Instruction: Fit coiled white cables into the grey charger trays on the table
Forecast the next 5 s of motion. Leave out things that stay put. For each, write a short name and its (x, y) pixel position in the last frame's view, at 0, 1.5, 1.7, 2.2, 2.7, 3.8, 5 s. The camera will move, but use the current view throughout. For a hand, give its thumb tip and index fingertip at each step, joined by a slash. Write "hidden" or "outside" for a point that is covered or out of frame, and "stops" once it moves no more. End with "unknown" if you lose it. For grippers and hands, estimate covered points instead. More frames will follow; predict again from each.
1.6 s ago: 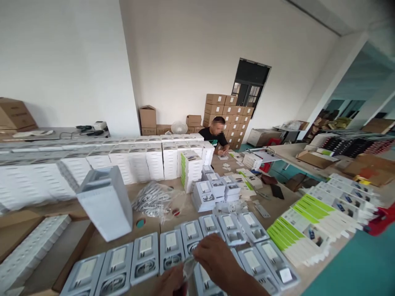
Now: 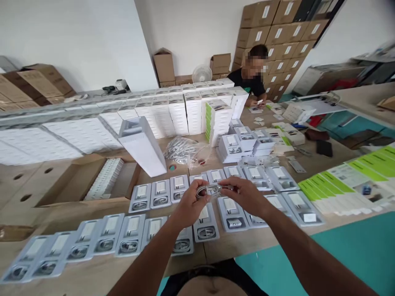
coiled white cable: (213, 190) (206, 175) (203, 176) (200, 178) (202, 175) (219, 203) (242, 183)
left hand: (210, 192)/(209, 183) (203, 179)/(208, 179) (203, 176)/(208, 179) (199, 178)/(203, 177) (205, 183)/(207, 180) (218, 201)/(220, 200) (245, 189)/(244, 185)
right hand: (224, 188)/(220, 183) (212, 173)/(212, 177) (210, 170)/(210, 175) (206, 173)/(206, 175) (210, 170)/(210, 167) (226, 201)/(226, 199) (250, 177)/(249, 178)

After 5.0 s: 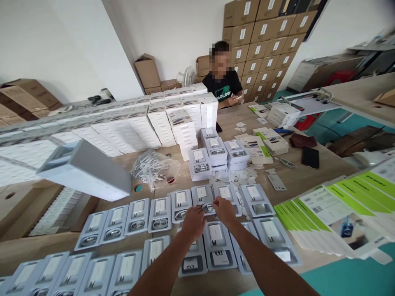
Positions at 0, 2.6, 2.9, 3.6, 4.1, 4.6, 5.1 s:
coiled white cable: hidden (120, 267) (162, 275) (190, 246) (172, 249) (171, 250) (180, 249)
left hand: (206, 220)/(206, 215) (110, 271)/(121, 276) (153, 272)/(158, 288) (194, 259)/(191, 256) (171, 270)/(174, 256) (169, 260)/(169, 241) (174, 251)/(181, 241)
right hand: (214, 203)/(214, 204) (127, 262)/(131, 262) (172, 267)/(174, 272) (194, 239)/(195, 243) (175, 249)/(176, 245) (184, 247)/(182, 249) (188, 246)/(189, 250)

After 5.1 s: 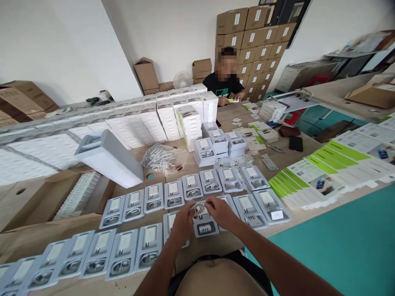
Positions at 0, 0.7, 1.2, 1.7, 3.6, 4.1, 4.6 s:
coiled white cable: (199, 208) (201, 207) (228, 197) (234, 183) hidden (232, 184) (232, 184)
left hand: (195, 209)/(198, 204) (195, 209)/(199, 203) (221, 205)/(219, 195) (229, 197)/(233, 187) unknown
right hand: (206, 204)/(206, 207) (205, 207)/(206, 199) (236, 198)/(235, 198) (239, 180)/(237, 182) unknown

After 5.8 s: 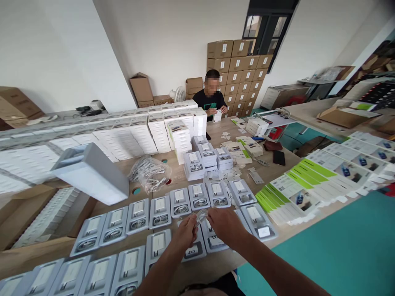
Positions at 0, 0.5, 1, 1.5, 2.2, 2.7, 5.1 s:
coiled white cable: (202, 216) (194, 224) (193, 207) (193, 214) (190, 209) (198, 211) (240, 201)
left hand: (197, 212)/(194, 226) (193, 217)/(194, 228) (191, 214)/(192, 207) (193, 215)/(195, 221) (190, 210)/(195, 212) (196, 215)/(197, 217) unknown
right hand: (210, 214)/(211, 218) (198, 217)/(197, 223) (212, 214)/(207, 205) (202, 208)/(198, 209) (195, 202)/(195, 207) (204, 215)/(203, 212) (227, 218)/(224, 216)

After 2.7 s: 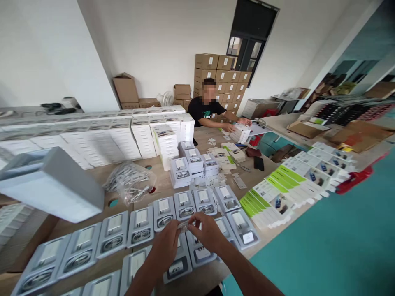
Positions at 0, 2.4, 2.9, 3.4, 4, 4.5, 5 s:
coiled white cable: (185, 224) (228, 209) stops
coiled white cable: hidden hidden (135, 196) (146, 205) (168, 248) (170, 254) (169, 250)
right hand: (191, 228)/(190, 224) (214, 228)/(211, 226) (140, 193)/(137, 195) (147, 211)/(150, 212) (180, 239)/(178, 241) (169, 243)/(169, 249) (174, 245)/(169, 244)

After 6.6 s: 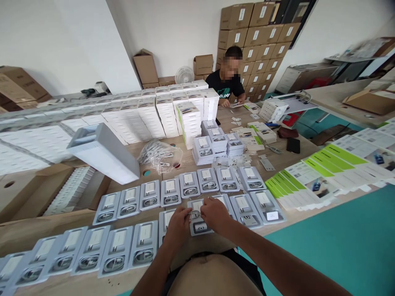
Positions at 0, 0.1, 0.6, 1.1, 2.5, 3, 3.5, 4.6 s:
coiled white cable: (195, 214) (193, 213) (193, 210) (199, 219) (223, 224) (221, 221) stops
coiled white cable: hidden hidden hidden hidden hidden hidden (173, 159) (211, 205)
left hand: (189, 215)/(194, 209) (186, 214)/(192, 207) (190, 212)/(192, 204) (199, 220)/(200, 214) (219, 235)/(222, 226) (173, 174)/(177, 171) (174, 161)/(174, 160) (205, 206)/(204, 216)
right hand: (203, 214)/(204, 216) (200, 212)/(201, 214) (196, 206)/(197, 209) (203, 219)/(203, 217) (227, 229)/(223, 222) (228, 229)/(221, 219) unknown

